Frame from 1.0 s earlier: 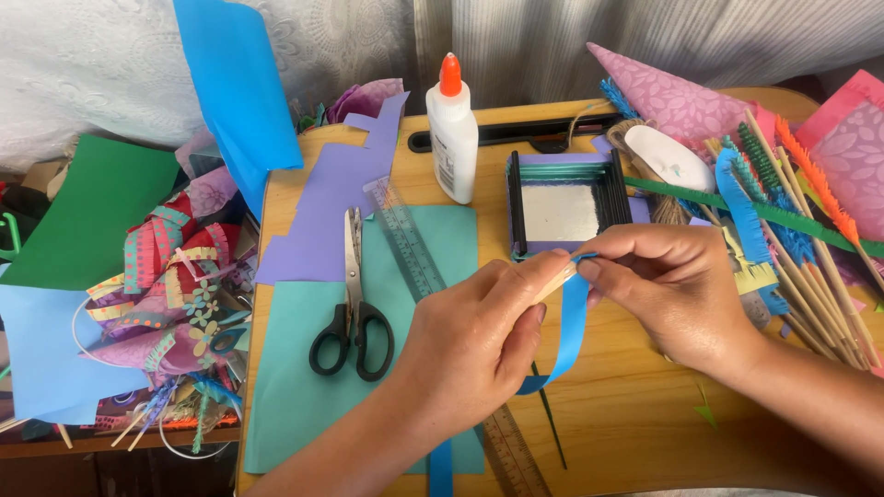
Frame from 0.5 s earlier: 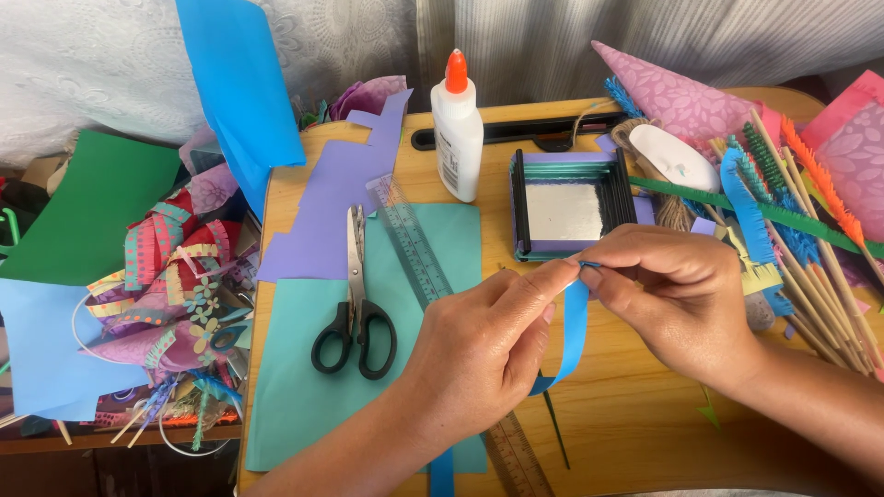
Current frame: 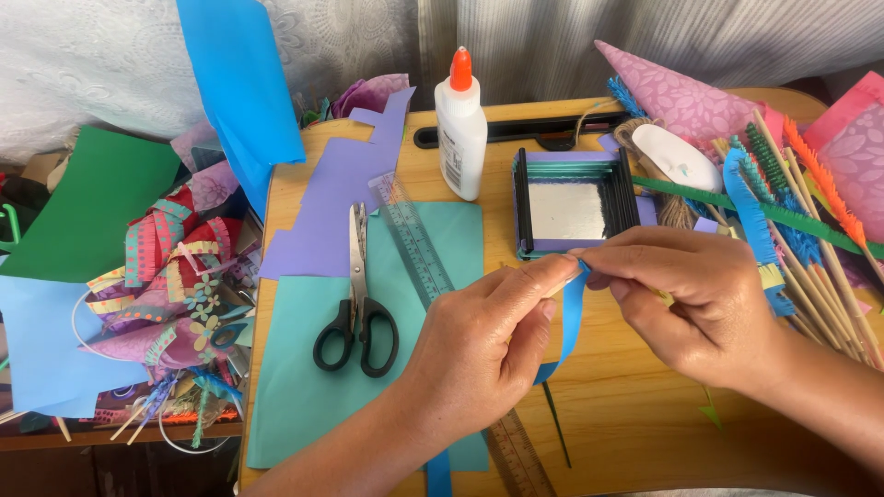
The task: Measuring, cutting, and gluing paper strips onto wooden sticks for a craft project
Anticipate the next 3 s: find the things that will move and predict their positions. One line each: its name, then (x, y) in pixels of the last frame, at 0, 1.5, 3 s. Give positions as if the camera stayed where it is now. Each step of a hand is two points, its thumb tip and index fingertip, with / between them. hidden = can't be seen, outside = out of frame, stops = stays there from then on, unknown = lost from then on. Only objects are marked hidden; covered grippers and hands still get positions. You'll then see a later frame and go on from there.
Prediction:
blue paper strip: (569, 341) (604, 369) (577, 375)
flat wooden craft stick: (555, 290) (574, 317) (551, 320)
left hand: (543, 308)/(569, 262) (560, 328)/(598, 289) (546, 329)/(555, 302)
right hand: (627, 278)/(587, 257) (616, 292)/(612, 306) (602, 312)/(608, 330)

